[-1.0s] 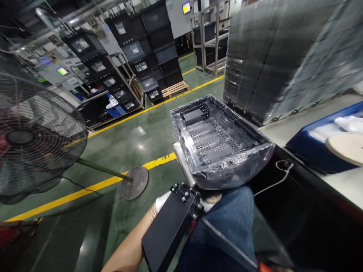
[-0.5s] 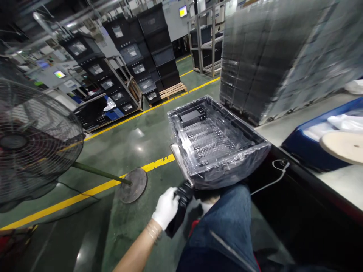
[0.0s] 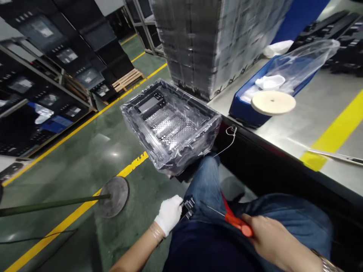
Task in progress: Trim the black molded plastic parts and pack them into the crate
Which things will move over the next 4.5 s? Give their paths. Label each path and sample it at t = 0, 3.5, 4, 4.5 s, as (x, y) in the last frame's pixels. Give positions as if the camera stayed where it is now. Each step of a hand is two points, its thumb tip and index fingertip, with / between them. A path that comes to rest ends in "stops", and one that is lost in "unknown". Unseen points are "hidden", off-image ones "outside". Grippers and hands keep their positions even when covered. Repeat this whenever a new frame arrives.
black molded plastic part: (186, 209) (251, 225) (255, 228) (259, 231)
orange-handled file: (230, 219) (201, 119) stops
left hand: (178, 204)/(182, 206) (237, 200)/(259, 209) unknown
right hand: (253, 232)/(243, 232) (327, 241)/(324, 229) (326, 246)/(318, 235) (310, 244)/(303, 232)

